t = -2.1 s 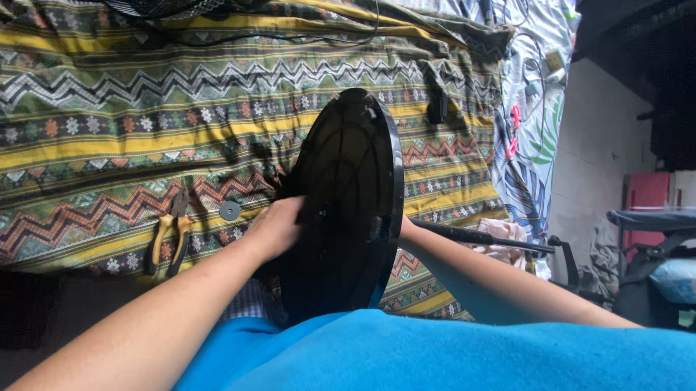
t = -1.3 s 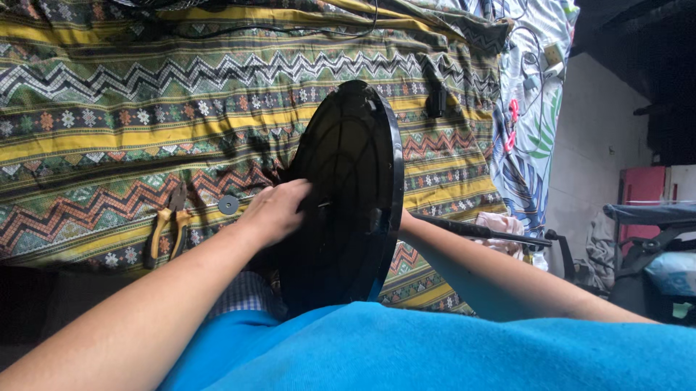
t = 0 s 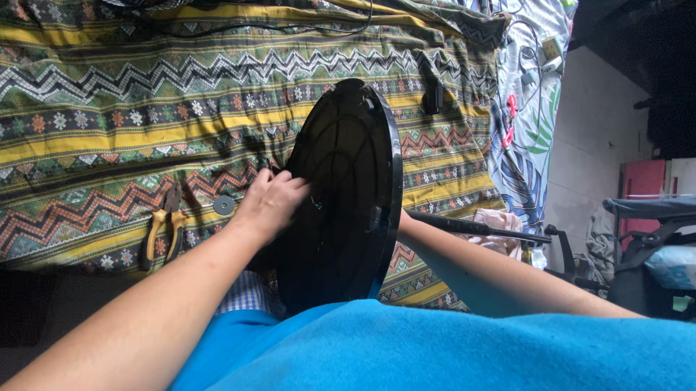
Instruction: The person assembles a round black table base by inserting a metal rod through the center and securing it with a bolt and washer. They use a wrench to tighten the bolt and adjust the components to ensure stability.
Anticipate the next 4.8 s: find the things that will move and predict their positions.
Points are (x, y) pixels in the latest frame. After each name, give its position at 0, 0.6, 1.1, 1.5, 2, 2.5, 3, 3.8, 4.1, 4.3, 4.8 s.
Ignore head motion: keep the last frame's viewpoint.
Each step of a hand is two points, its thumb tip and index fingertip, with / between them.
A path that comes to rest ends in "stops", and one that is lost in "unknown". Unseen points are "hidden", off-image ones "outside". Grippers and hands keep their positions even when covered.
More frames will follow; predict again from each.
L-shaped metal bolt: (315, 202) hidden hidden hidden hidden hidden (331, 201) hidden hidden hidden (326, 205)
left hand: (290, 210)/(310, 185) (313, 213)/(315, 207) (294, 205)/(305, 196) (307, 195)/(302, 195) (301, 196)/(310, 194) (321, 205)/(325, 206) (314, 205)/(321, 187) (309, 195)/(303, 195) (324, 181)/(321, 176) (306, 202)/(307, 187) (326, 209)/(321, 207)
right hand: (360, 208)/(361, 216) (360, 224)/(355, 219) (362, 219)/(359, 215) (362, 213)/(358, 215) (362, 211)/(360, 212) (362, 203)/(355, 203) (369, 207)/(367, 209) (363, 217)/(357, 205) (356, 217)/(354, 203) (366, 225)/(364, 213) (370, 231)/(361, 224)

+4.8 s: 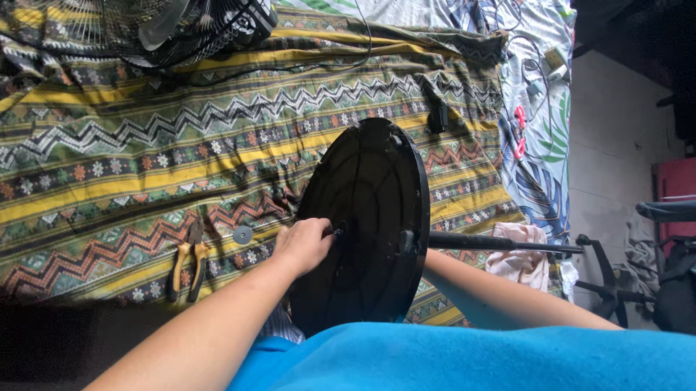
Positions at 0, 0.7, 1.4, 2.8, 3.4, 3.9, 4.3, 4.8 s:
round black base: (359, 230) (340, 228) (349, 219) (352, 219) stops
left hand: (333, 236)/(329, 233) (333, 225)/(328, 225) (306, 241)/(316, 211) (329, 234)/(333, 237) (307, 231)/(314, 227) (316, 231)/(316, 228) (308, 233)/(316, 225) (316, 231)/(312, 223)
right hand: (382, 254)/(373, 247) (361, 243)/(357, 217) (375, 238)/(370, 232) (375, 243)/(367, 236) (375, 243)/(368, 238) (369, 242)/(362, 238) stops

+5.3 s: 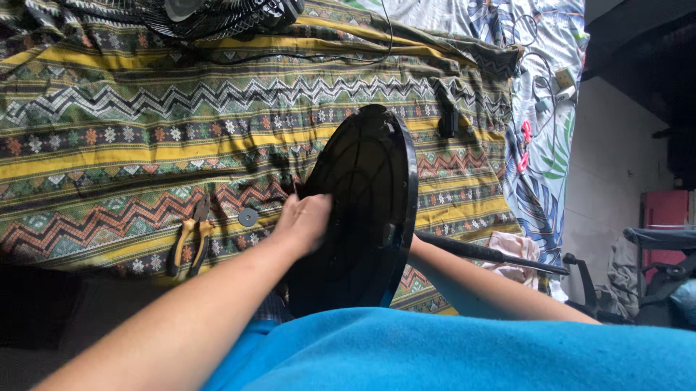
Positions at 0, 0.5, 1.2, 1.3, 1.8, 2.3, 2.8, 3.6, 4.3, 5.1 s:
black metal pole: (476, 252) (479, 249) (479, 250) (481, 252) (479, 250) (477, 252) (482, 253) (477, 250) (453, 250) (453, 250)
L-shaped metal bolt: hidden (328, 218) (327, 228) (327, 229) (330, 225) (333, 220) (337, 215) (338, 223) (339, 222) (305, 125)
left hand: (315, 221)/(323, 213) (312, 220)/(317, 192) (320, 223)/(327, 214) (322, 220)/(326, 214) (315, 224)/(324, 207) (332, 206)/(321, 210) (327, 212)/(325, 196) (330, 223)/(337, 199) (335, 224)/(338, 203) (311, 137)/(301, 143)
right hand: (369, 236)/(364, 235) (372, 238)/(366, 237) (372, 235)/(372, 240) (372, 236)/(371, 241) (369, 236)/(363, 238) (373, 244)/(372, 248) (381, 241)/(378, 245) (382, 242)/(378, 244) (425, 161)/(428, 160) (449, 86)/(449, 86)

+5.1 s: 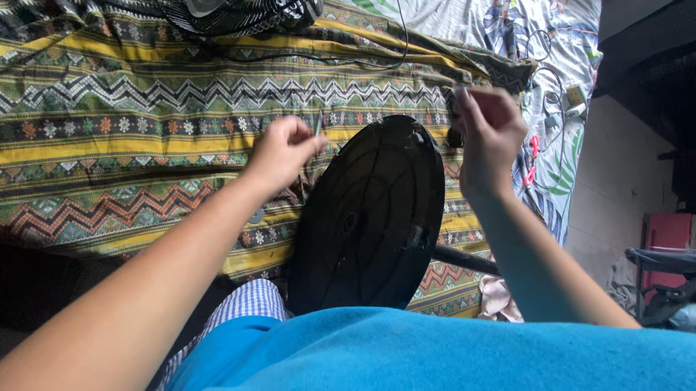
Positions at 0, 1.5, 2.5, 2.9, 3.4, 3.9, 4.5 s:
L-shaped metal bolt: (319, 126) (368, 75) (333, 150) (353, 166) (400, 114) (397, 114) (372, 106)
large metal washer: (257, 215) (257, 215) (257, 215) (257, 215) (257, 215) (286, 181) (365, 89)
left hand: (324, 138)/(313, 143) (354, 42)/(369, 63) (326, 119)/(339, 126) (319, 150)/(334, 168) (245, 242)/(257, 230) (255, 233)/(257, 226) (349, 81)/(361, 93)
right hand: (463, 96)/(463, 96) (417, 47)/(411, 37) (354, 110)/(336, 114) (358, 140)/(356, 131) (411, 94)/(417, 87) (408, 94)/(415, 87) (404, 90)/(402, 87)

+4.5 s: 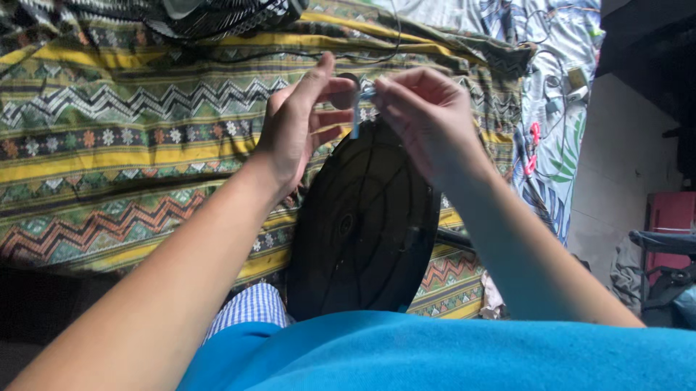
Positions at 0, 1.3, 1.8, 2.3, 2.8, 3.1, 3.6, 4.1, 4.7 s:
round black base: (364, 222) (364, 222) (364, 222) (364, 222) (364, 222) (364, 222) (369, 221) (375, 210) (392, 210)
black metal pole: (457, 239) (457, 239) (457, 239) (457, 239) (457, 239) (457, 239) (462, 227) (468, 216) (553, 233)
L-shaped metal bolt: (358, 106) (318, 53) (335, 68) (365, 75) (345, 113) (329, 127) (315, 180) (319, 184) (347, 113)
large metal washer: (344, 91) (378, 76) (378, 64) (355, 72) (333, 111) (318, 123) (314, 175) (316, 180) (341, 112)
left hand: (333, 82)/(347, 93) (301, 57)/(315, 74) (317, 65)/(331, 76) (340, 63)/(355, 80) (335, 115)/(336, 123) (319, 129)/(316, 133) (307, 184)/(300, 175) (313, 183)/(306, 179) (350, 119)/(343, 124)
right hand: (390, 89)/(388, 85) (404, 80)/(392, 64) (403, 70)/(387, 48) (385, 79)/(374, 52) (435, 82)/(434, 72) (427, 170)/(430, 171) (394, 209)/(398, 200) (387, 219)/(386, 204) (403, 240)/(401, 224)

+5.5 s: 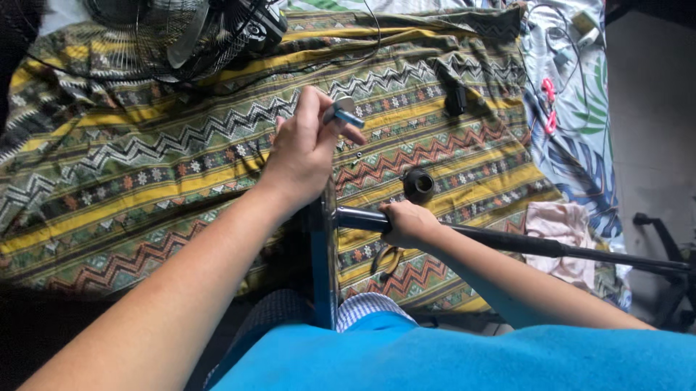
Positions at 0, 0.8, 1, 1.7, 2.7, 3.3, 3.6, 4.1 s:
round black base: (324, 223) (321, 226) (324, 232) (327, 240) (303, 228) (280, 238) (278, 239) (276, 244)
black metal pole: (506, 241) (549, 231) (543, 214) (456, 186) (324, 232) (289, 256) (283, 262) (278, 268)
L-shaped metal bolt: (344, 115) (320, 122) (329, 135) (360, 146) hidden (315, 235) (315, 235) hidden
large metal washer: (341, 112) (314, 118) (323, 131) (350, 142) hidden hidden hidden hidden
left hand: (339, 115)/(330, 113) (322, 118)/(311, 120) (331, 132)/(319, 136) (356, 144)/(344, 146) (285, 226)/(280, 225) (312, 238)/(305, 236) (312, 240)/(307, 236) (323, 235)/(325, 225)

